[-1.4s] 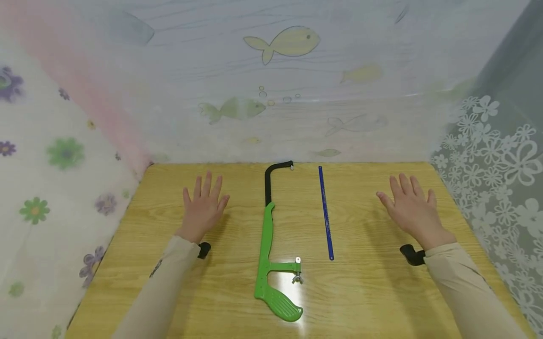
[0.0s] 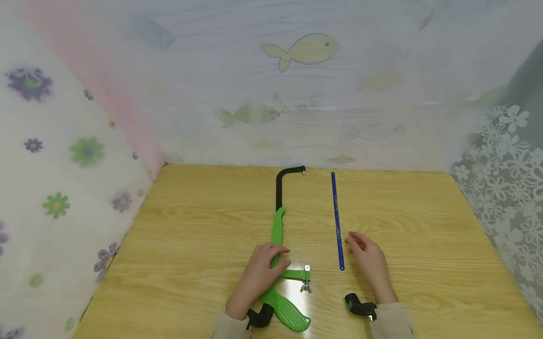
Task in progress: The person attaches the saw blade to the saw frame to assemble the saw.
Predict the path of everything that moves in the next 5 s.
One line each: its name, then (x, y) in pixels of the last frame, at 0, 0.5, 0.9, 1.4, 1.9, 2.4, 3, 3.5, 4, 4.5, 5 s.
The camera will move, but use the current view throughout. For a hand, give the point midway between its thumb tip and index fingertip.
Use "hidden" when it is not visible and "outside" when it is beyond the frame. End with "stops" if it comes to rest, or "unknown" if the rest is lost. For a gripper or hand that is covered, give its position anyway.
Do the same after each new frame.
blue saw blade: (337, 220) (337, 221) (340, 220) (342, 224) (345, 228) (344, 231) (351, 235) (341, 233) (333, 228) (321, 223) (315, 220)
left hand: (287, 256) (293, 262) (295, 271) stops
right hand: (346, 235) (337, 241) (343, 243) (349, 244) (354, 247) (360, 251) (358, 254) (341, 250) (331, 244) (321, 239) (315, 236)

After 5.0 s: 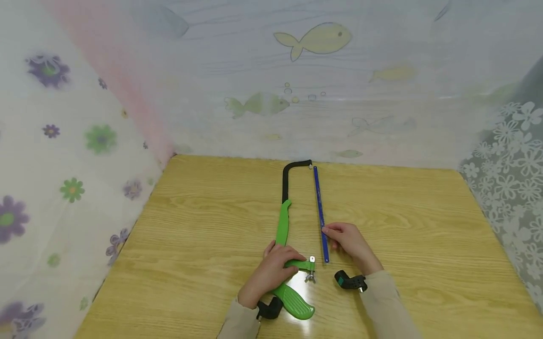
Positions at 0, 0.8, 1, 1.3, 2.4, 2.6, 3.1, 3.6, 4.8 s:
right hand: (320, 229) (315, 227) (315, 228) (312, 234) (308, 245) (308, 245) (309, 246) (310, 247) (314, 261)

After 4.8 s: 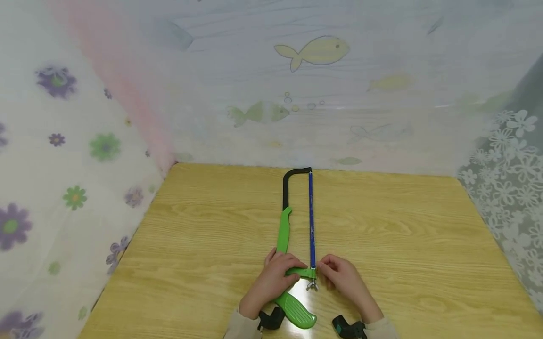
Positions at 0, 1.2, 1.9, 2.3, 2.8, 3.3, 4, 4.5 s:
right hand: (315, 267) (311, 280) (311, 287) stops

